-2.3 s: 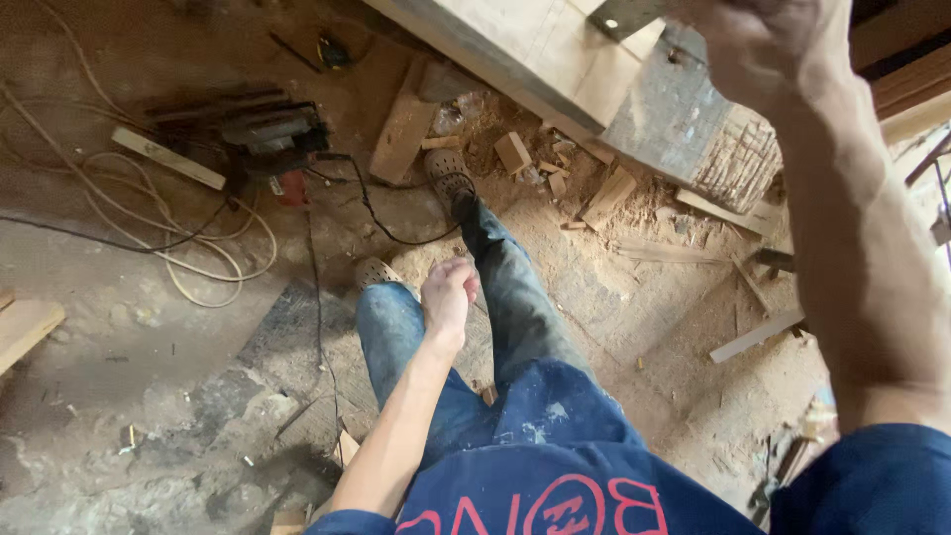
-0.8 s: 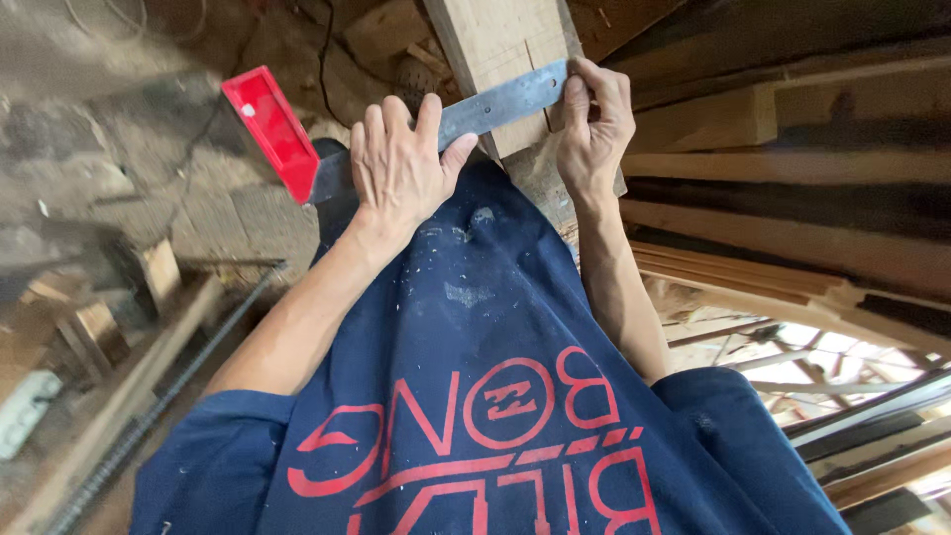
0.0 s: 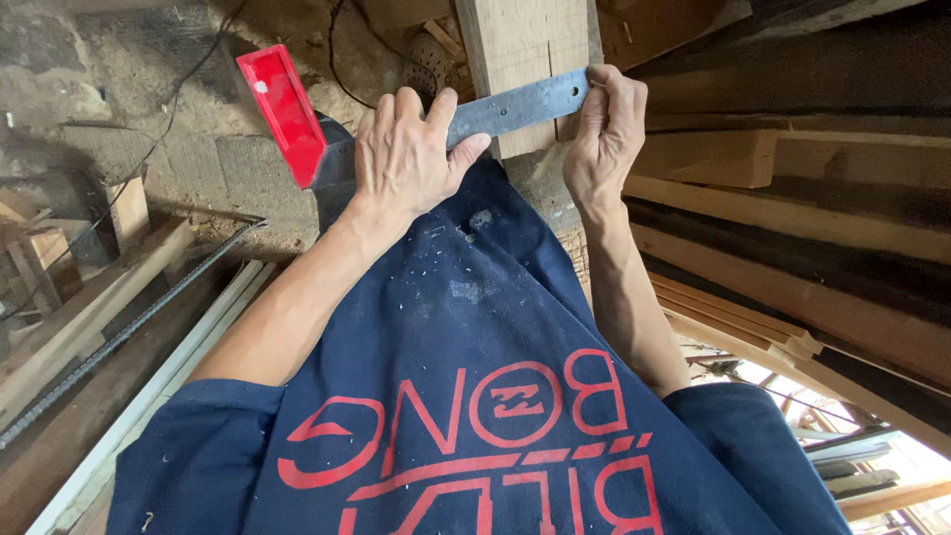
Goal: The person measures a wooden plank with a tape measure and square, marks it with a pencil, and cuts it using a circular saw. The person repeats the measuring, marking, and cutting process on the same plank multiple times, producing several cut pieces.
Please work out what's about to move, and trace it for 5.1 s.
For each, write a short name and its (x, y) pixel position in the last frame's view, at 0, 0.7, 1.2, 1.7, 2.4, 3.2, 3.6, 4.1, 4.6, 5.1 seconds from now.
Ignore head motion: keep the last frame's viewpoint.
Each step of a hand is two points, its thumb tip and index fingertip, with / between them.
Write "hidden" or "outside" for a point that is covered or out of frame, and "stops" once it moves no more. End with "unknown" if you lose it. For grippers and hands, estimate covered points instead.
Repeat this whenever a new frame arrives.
try square with red handle: (409, 137) (412, 133) (413, 128) (333, 140) outside outside outside hidden hidden hidden
yellow and black tape measure: outside outside outside outside outside outside (274, 65) (341, 131) (405, 154) (451, 158)
left hand: (485, 138)/(446, 93) (485, 136)/(443, 101) (484, 134)/(442, 105) (402, 156)/(383, 122) outside outside (293, 53)/(308, 33) (400, 101)/(381, 94) (469, 112)/(443, 115) (505, 108)/(481, 105)
right hand: (598, 88)/(591, 69) (600, 87)/(593, 68) (603, 83)/(593, 64) (406, 162)/(383, 119) outside outside (256, 104)/(294, 49) (782, 55)/(769, 62) (672, 41)/(642, 50) (721, 30)/(697, 50)

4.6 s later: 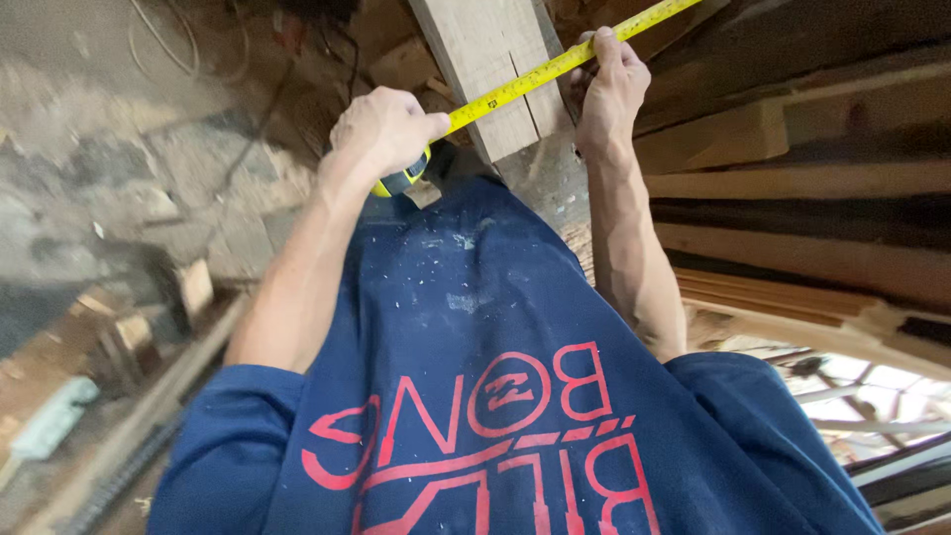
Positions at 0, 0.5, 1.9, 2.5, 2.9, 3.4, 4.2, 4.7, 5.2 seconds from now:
yellow and black tape measure: (398, 169) (438, 165) (425, 162) (427, 166) (427, 166) (428, 165) (429, 165) (427, 167) (398, 166)
left hand: (444, 123)/(425, 132) (475, 113)/(457, 117) (467, 105)/(453, 109) (467, 107)/(454, 112) (467, 108)/(456, 112) (467, 108)/(455, 112) (468, 106)/(458, 111) (470, 116)/(451, 119) (379, 100)/(400, 107)
right hand: (611, 28)/(588, 43) (651, 9)/(637, 31) (573, 45)/(573, 59) (574, 46)/(574, 60) (573, 45)/(572, 59) (575, 43)/(575, 59) (574, 43)/(575, 60) (583, 31)/(582, 41) (399, 135)/(409, 95)

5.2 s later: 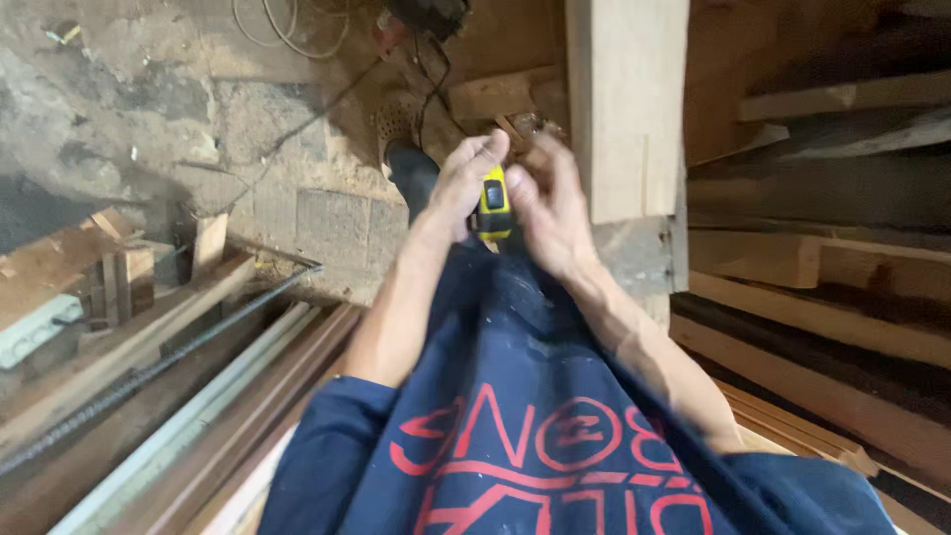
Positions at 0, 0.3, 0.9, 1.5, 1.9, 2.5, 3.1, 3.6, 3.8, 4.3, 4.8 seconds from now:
yellow and black tape measure: (493, 202) (491, 154) (581, 30) hidden hidden hidden hidden hidden hidden hidden outside
long pale wooden plank: (630, 97) (630, 97) (630, 97) outside outside outside outside outside outside outside hidden
left hand: (501, 140)/(503, 147) (424, 119)/(450, 128) (431, 97)/(443, 109) (594, 131)/(530, 95) (316, 35)/outside outside outside outside (387, 60)/(370, 49) outside (315, 23)/(314, 25)
right hand: (512, 178)/(527, 144) (486, 130)/(485, 134) (567, 33)/(556, 41) (595, 160)/(639, 173) (420, 170)/(440, 134) (649, 34)/outside (592, 175)/(671, 83) outside outside outside (386, 37)/(392, 27)

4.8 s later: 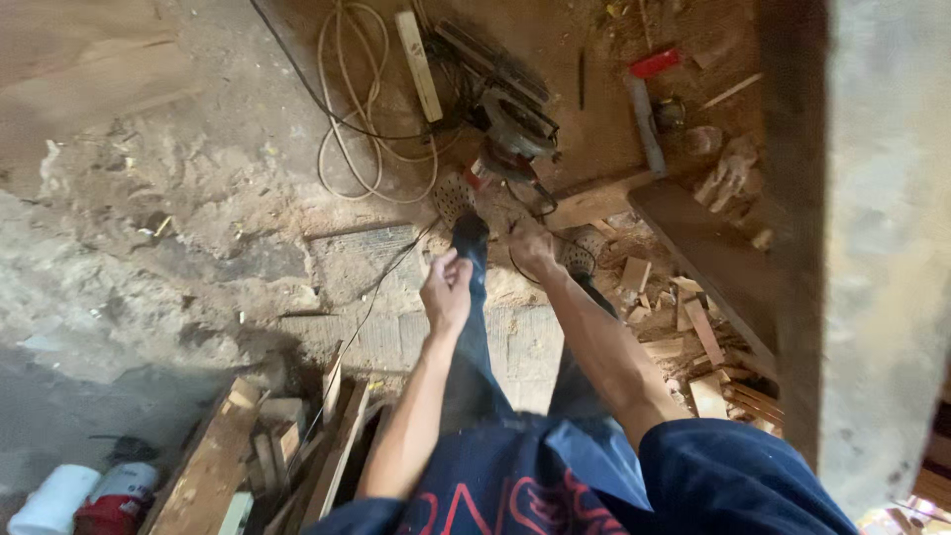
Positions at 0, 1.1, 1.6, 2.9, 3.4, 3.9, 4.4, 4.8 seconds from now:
red and grey circular saw: (510, 126) (562, 272) (530, 241) outside outside outside outside outside
left hand: (466, 262)/(456, 252) (490, 251)/(481, 273) (433, 245)/(401, 247) outside outside outside outside outside
right hand: (513, 229)/(513, 212) (565, 364)/(563, 317) outside/(542, 491) unknown

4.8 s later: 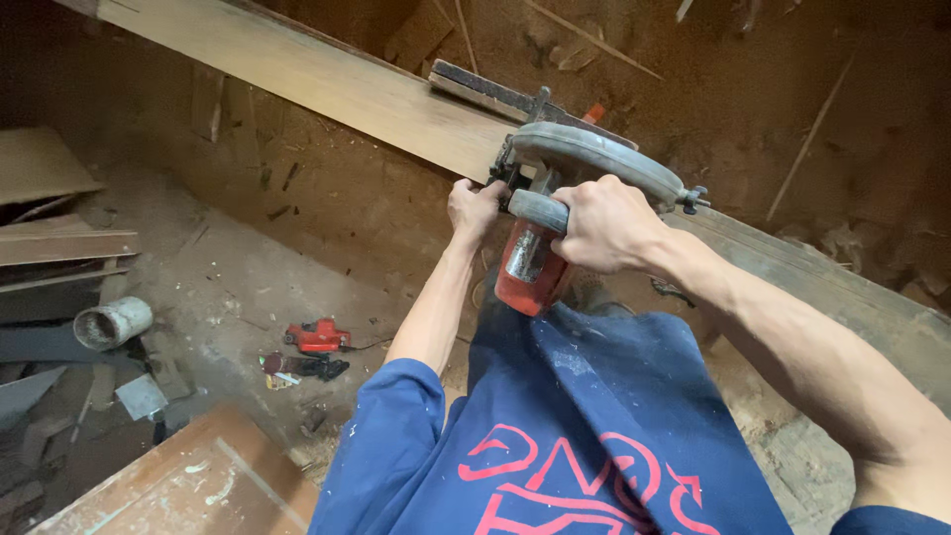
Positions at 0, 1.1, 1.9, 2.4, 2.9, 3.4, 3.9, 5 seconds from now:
red and grey circular saw: (565, 186) (454, 146) (658, 230) (743, 222) (737, 230) (746, 232) (753, 232) (747, 265)
left hand: (503, 187)/(484, 189) (368, 141)/(394, 147) (549, 219)/(534, 219) (656, 201)/(633, 215) (623, 212)/(599, 232) (617, 223)/(621, 235) (620, 223)/(619, 234) (431, 403)/(431, 406)
right hand: (567, 245)/(553, 220) (421, 196)/(418, 183) (665, 277)/(660, 230) (750, 278)/(741, 233) (755, 285)/(736, 248) (718, 288)/(721, 249) (710, 274)/(731, 233) (538, 382)/(539, 373)

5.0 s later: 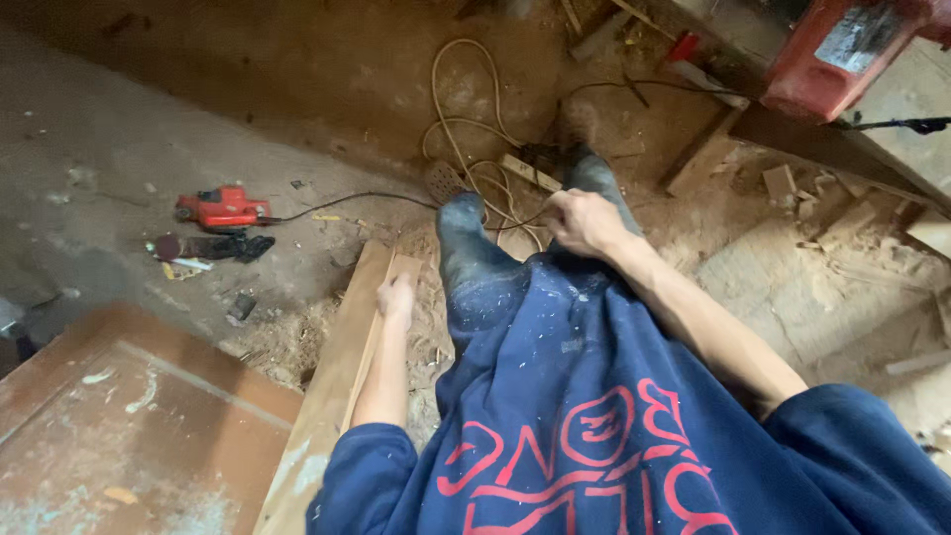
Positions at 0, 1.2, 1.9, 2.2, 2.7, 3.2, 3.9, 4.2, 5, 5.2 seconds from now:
try square with red handle: (698, 74) (698, 74) (698, 74) (695, 68) (715, 159) (540, 281) (474, 260) (470, 130) outside outside
dark pencil: (636, 92) (636, 92) (615, 84) (637, 108) (674, 147) (707, 141) (842, 115) (899, 12) (858, 50) (869, 50)
left hand: (408, 266)/(405, 271) (607, 193)/(608, 200) (586, 165)/(588, 171) (577, 174)/(579, 179) (602, 210)/(600, 214) (614, 285)/(595, 260) (694, 179)/(678, 144) (812, 4)/outside outside outside
right hand: (554, 221)/(553, 211) (654, 150)/(658, 145) (592, 103)/(593, 98) (602, 93)/(603, 89) (643, 189)/(640, 189) (586, 363)/(569, 353) outside/(893, 136) outside outside outside

